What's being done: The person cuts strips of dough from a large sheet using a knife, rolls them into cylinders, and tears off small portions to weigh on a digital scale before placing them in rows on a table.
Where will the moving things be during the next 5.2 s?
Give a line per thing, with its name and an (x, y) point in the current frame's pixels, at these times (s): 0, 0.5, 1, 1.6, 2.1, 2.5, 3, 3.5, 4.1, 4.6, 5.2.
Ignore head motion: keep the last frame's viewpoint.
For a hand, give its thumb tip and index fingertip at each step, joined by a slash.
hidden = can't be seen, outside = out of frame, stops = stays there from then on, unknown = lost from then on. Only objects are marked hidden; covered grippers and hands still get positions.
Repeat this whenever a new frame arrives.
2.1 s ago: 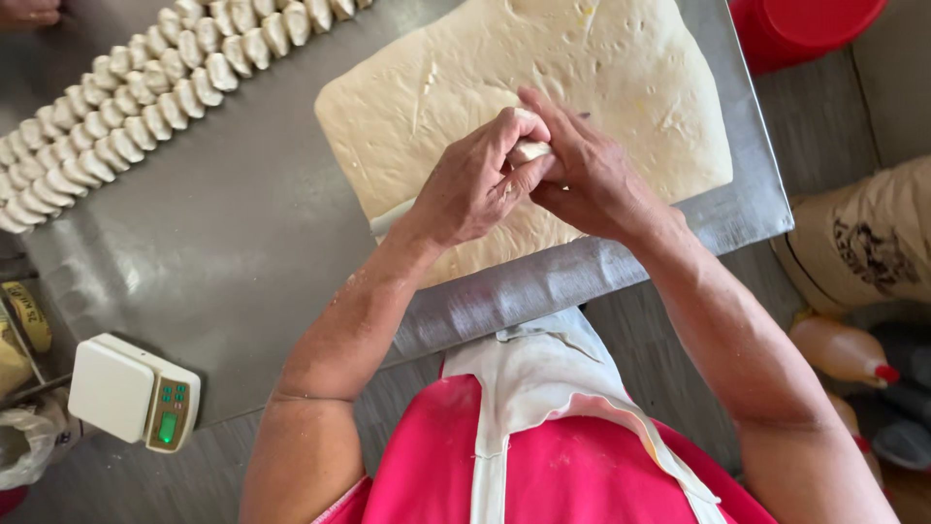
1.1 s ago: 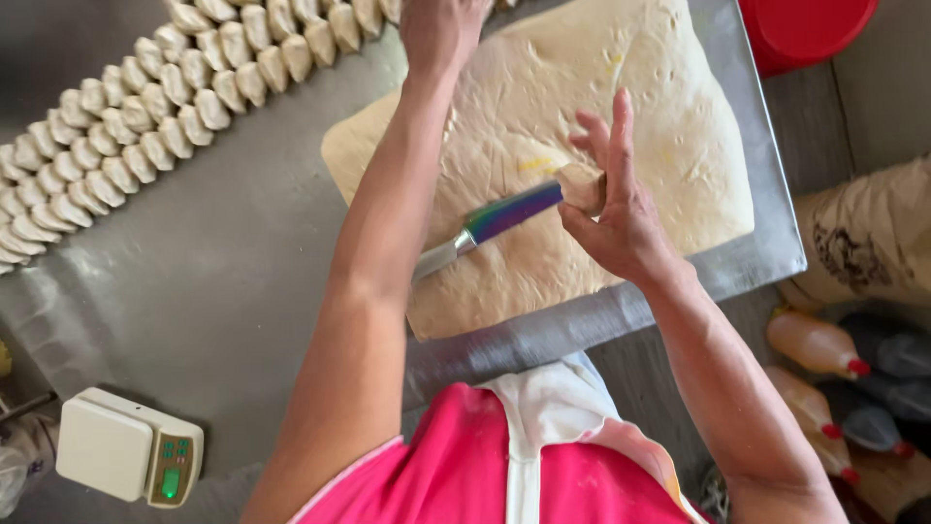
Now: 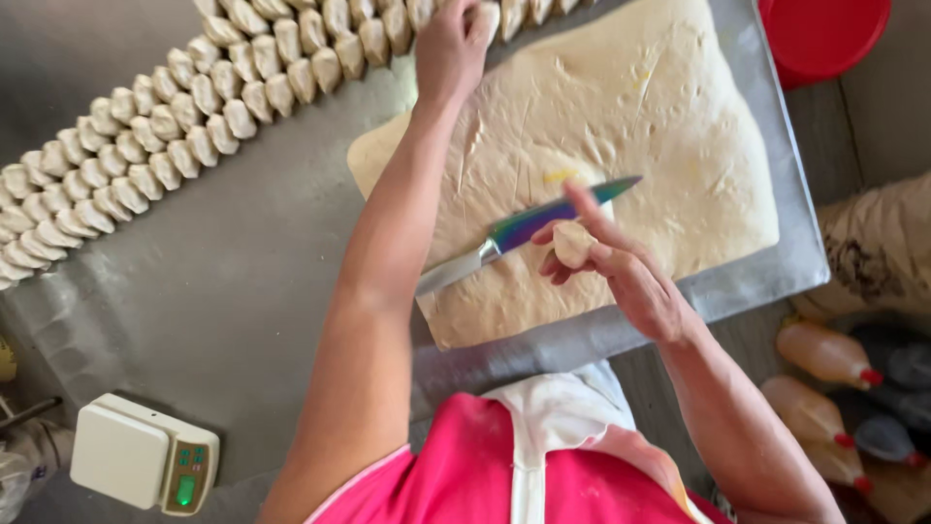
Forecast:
iridescent knife with pale handle: (524, 230) (586, 160) (729, 154) (770, 150) (793, 148) (531, 294) (548, 186) stops
long dough strip: hidden hidden hidden hidden (748, 177) (763, 231) (705, 244) (678, 292) (545, 333) (459, 329) (425, 333)
small dough remnant: (572, 243) (539, 302) (585, 255) (606, 236) (624, 221) (746, 298) hidden hidden hidden hidden hidden
left hand: (484, 12)/(471, 10) (517, 194)/(514, 145) (657, 164)/(662, 146) (848, 131)/outside (706, 168)/(775, 139) (520, 293)/(563, 256) (594, 309)/(590, 262) (528, 319)/(515, 284) (379, 348)/(360, 313) (344, 326)/(314, 287) (262, 352)/(252, 336)
right hand: (587, 246)/(561, 187) (543, 313)/(544, 313) (610, 241)/(587, 252) (623, 232)/(598, 238) (645, 223)/(628, 223) (745, 269)/(726, 255) (777, 270)/(812, 244) (785, 289)/(790, 252) (396, 354)/(383, 318) (359, 360)/(338, 312) (286, 364)/(262, 330)

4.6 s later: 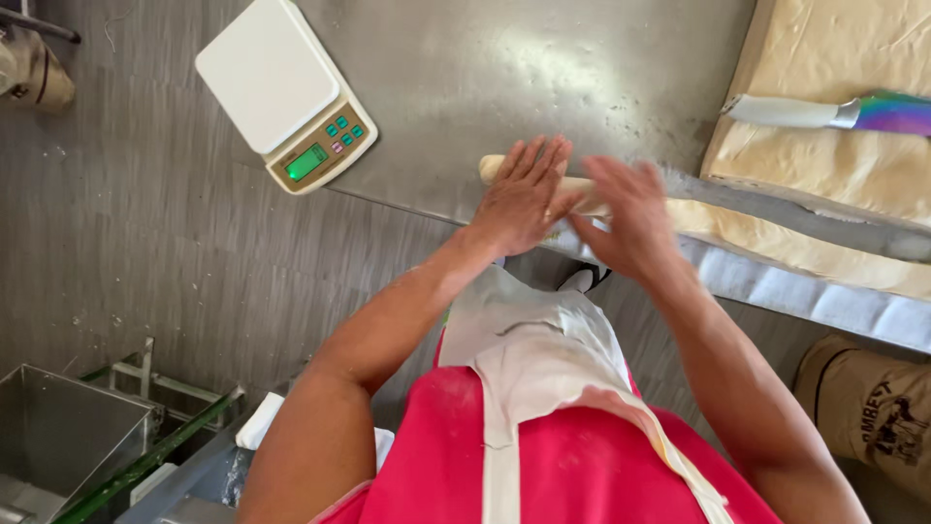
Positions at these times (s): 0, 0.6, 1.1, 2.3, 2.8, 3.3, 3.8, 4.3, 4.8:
long dough strip: (727, 230) (710, 216) (692, 231) (710, 218) outside outside outside outside outside
small dough portion: hidden (488, 160) hidden (312, 66) (703, 3) hidden hidden hidden hidden
left hand: (575, 174)/(560, 117) (500, 159)/(493, 138) (477, 61)/(460, 51) (315, 70)/(264, 42) (680, 8)/outside outside (880, 249)/(896, 207) outside (864, 227)/(881, 180)
right hand: (571, 216)/(587, 155) (492, 185)/(485, 137) (501, 178)/(499, 172) (712, 162)/(702, 178) (900, 282)/(857, 276) (869, 322)/outside (757, 227)/(757, 203) (868, 259)/(848, 247) (750, 264)/(900, 182)

